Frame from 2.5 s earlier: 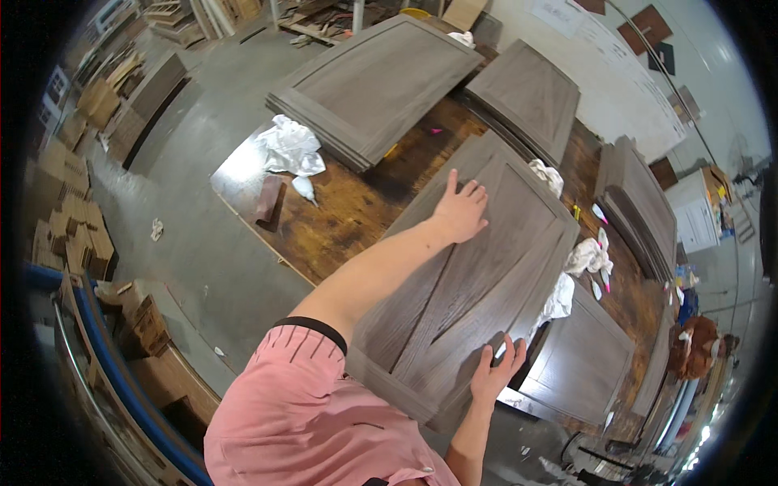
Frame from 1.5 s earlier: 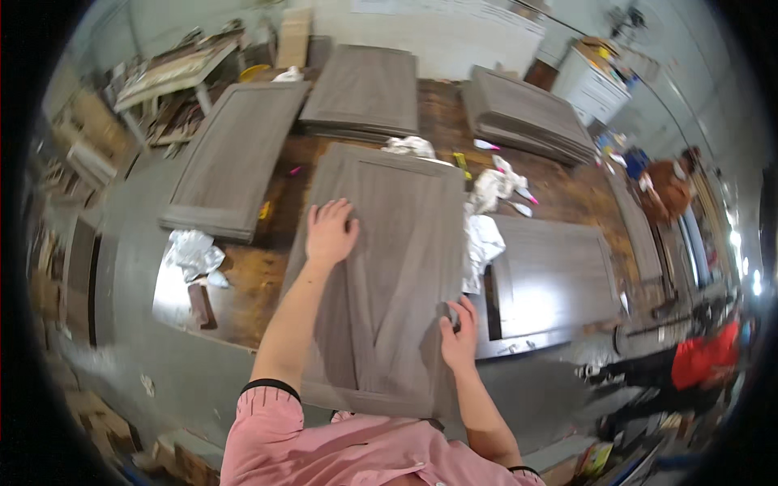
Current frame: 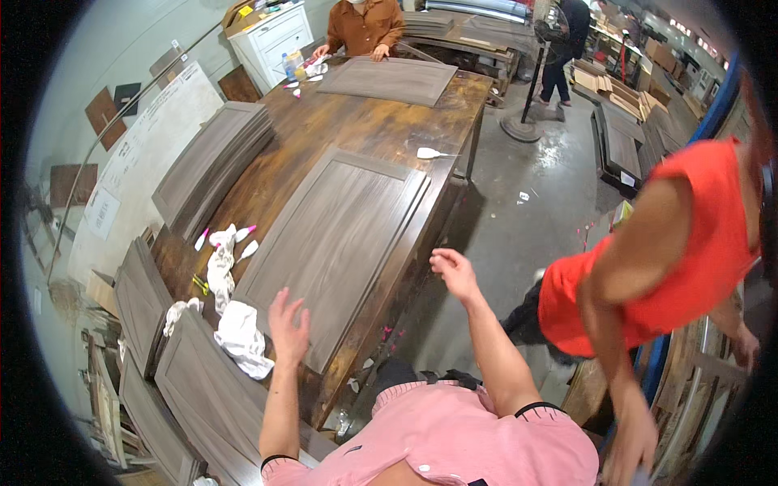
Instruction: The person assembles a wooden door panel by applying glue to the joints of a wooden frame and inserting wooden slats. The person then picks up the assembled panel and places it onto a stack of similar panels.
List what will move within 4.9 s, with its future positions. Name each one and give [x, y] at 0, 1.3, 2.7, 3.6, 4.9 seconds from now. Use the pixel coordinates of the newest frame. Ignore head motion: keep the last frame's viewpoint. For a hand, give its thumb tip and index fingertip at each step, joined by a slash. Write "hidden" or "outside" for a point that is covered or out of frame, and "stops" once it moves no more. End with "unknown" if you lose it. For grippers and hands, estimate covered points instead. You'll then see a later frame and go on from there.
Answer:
small white glue bottle: [249, 249] [249, 249] [316, 218] [388, 195] [447, 170]
yellow and black utility knife: [201, 286] [201, 286] [201, 286] [195, 269] [528, 154]
left hand: [304, 313]/[300, 302] [362, 191]/[359, 190] [285, 222]/[288, 226] [196, 283]/[198, 286] [465, 148]/[457, 147]
right hand: [435, 258]/[433, 252] [540, 224]/[539, 226] [303, 201]/[303, 203] [385, 188]/[388, 185] [529, 148]/[523, 160]

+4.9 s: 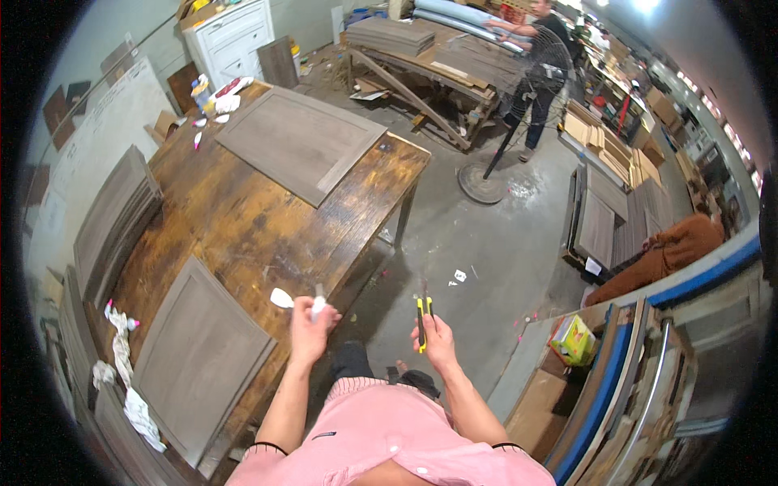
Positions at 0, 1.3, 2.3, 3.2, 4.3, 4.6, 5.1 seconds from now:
small white glue bottle: [317, 307] hidden [364, 266] [363, 263] [358, 282] [355, 283] [350, 285]
yellow and black utility knife: [423, 322] [387, 250] [385, 250] [385, 249] [419, 238] [387, 231] [384, 229]
left hand: [327, 308]/[317, 303] [370, 259]/[378, 266] [371, 260]/[377, 267] [371, 260]/[379, 267] [370, 282]/[364, 282] [366, 286]/[358, 282] [362, 290]/[354, 288]
right hand: [427, 315]/[417, 323] [388, 253]/[396, 248] [385, 253]/[393, 248] [384, 254]/[396, 249] [423, 242]/[428, 248] [403, 238]/[393, 224] [389, 236]/[387, 225]

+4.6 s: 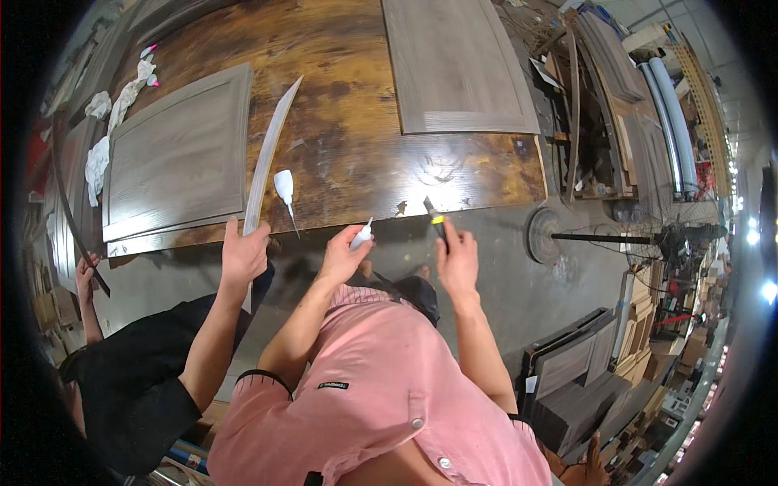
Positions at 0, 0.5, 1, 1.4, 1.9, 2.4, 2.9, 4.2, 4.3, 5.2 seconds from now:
small white glue bottle: [361, 237] [355, 237] [351, 235] [485, 260] [595, 341] [628, 354] [659, 321] [670, 191] [664, 180] [644, 137]
yellow and black utility knife: [438, 224] [436, 224] [329, 145] [329, 145] [329, 145] hidden hidden hidden hidden hidden
left hand: [370, 244]/[367, 231] [362, 245]/[358, 234] [355, 245]/[355, 236] [478, 268]/[482, 253] [566, 309]/[566, 305] [597, 328]/[594, 323] [631, 310]/[627, 305] [671, 194]/[669, 190] [667, 183]/[664, 179] [646, 139]/[643, 137]
right hand: [443, 242]/[449, 220] [433, 233]/[443, 218] [371, 214]/[369, 193] [487, 275]/[491, 260] [592, 344]/[597, 342] [624, 355]/[627, 355] [657, 322]/[658, 321] [673, 196]/[673, 189] [670, 186]/[670, 179] [647, 151]/[649, 144]

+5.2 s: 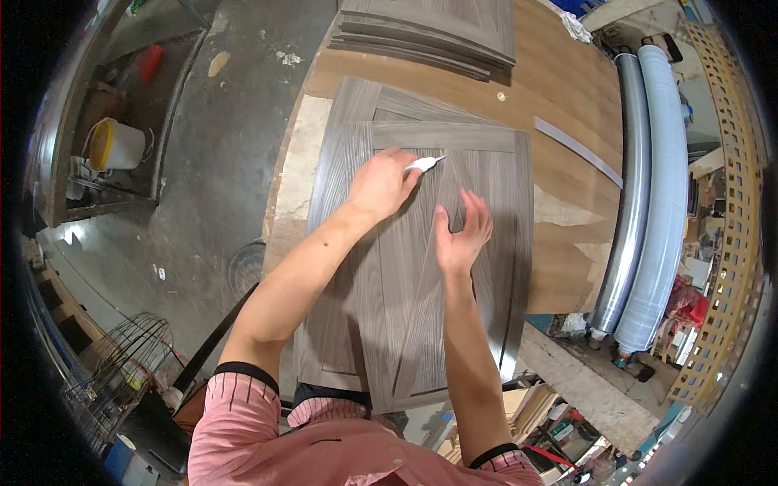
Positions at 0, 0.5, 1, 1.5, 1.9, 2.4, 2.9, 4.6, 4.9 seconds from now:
small white glue bottle: [422, 164] [427, 172] [423, 176] [291, 161] [303, 183] stops
left hand: [418, 170]/[413, 164] [421, 178]/[416, 174] [415, 182]/[413, 177] [293, 173]/[287, 165] [299, 191]/[294, 182] [321, 217]/[320, 202] [434, 196]/[443, 173] [436, 200]/[444, 175] [432, 192]/[441, 168]
right hand: [438, 211]/[463, 192] [439, 217]/[463, 194] [440, 217]/[464, 192] [449, 216]/[468, 193] [442, 217]/[467, 193] [439, 218]/[456, 195] [433, 216]/[448, 192] [445, 160]/[464, 158] [445, 152]/[462, 152]

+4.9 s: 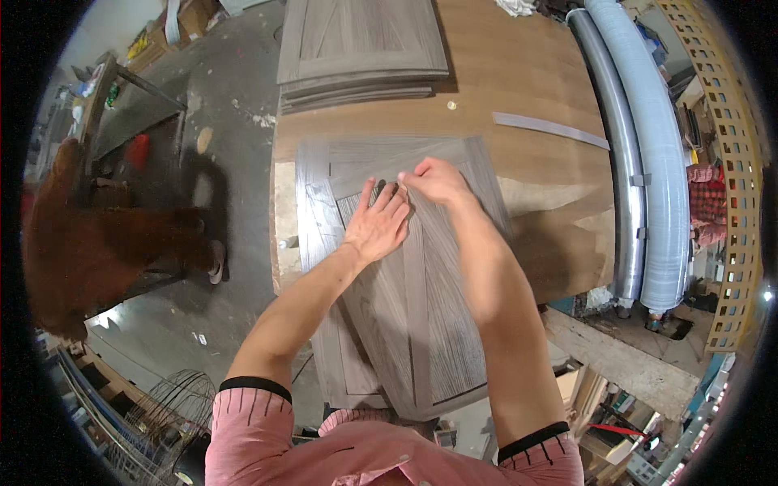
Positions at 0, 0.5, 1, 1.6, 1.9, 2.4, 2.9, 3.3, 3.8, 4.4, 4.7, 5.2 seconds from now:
gray wooden door panel with diagonal slats: [422, 273] [422, 273] [422, 273] [441, 280] [435, 277] [425, 270] stops
left hand: [404, 221]/[405, 197] [403, 220]/[404, 192] [409, 223]/[407, 193] [413, 231]/[405, 187] [404, 220]/[403, 177] [400, 187]/[391, 144] [414, 192]/[392, 154] [428, 185]/[401, 143] [426, 191]/[395, 155] [420, 189]/[395, 154] [420, 190]/[396, 155] [397, 183]/[391, 153]
right hand: [409, 180]/[427, 173] [435, 306]/[449, 286] [416, 404]/[447, 388] [415, 395]/[432, 385] [416, 397]/[438, 388] [416, 401]/[436, 393] [416, 405]/[435, 399] [463, 354]/[469, 354] [405, 243]/[443, 217] [404, 243]/[441, 217] [403, 243]/[441, 217] [410, 240]/[441, 214]

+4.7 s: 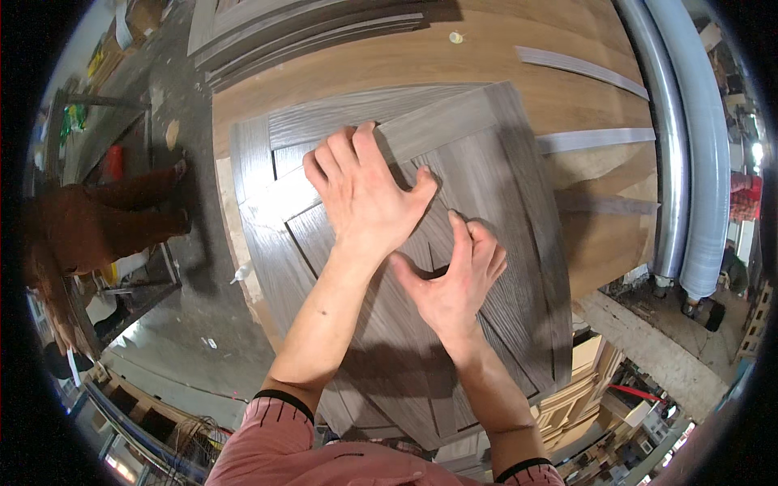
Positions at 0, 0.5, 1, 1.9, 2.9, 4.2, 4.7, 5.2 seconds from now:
left hand: [415, 172]/[367, 123] [376, 167]/[360, 120] [375, 175]/[345, 129] [435, 317]/[450, 269] unknown
right hand: [399, 257]/[453, 214] [409, 252]/[453, 208] [411, 247]/[445, 205] [529, 380]/[553, 372] [442, 411]/[470, 395] [472, 418]/[480, 412] [438, 181]/[453, 179] [416, 177]/[448, 198]

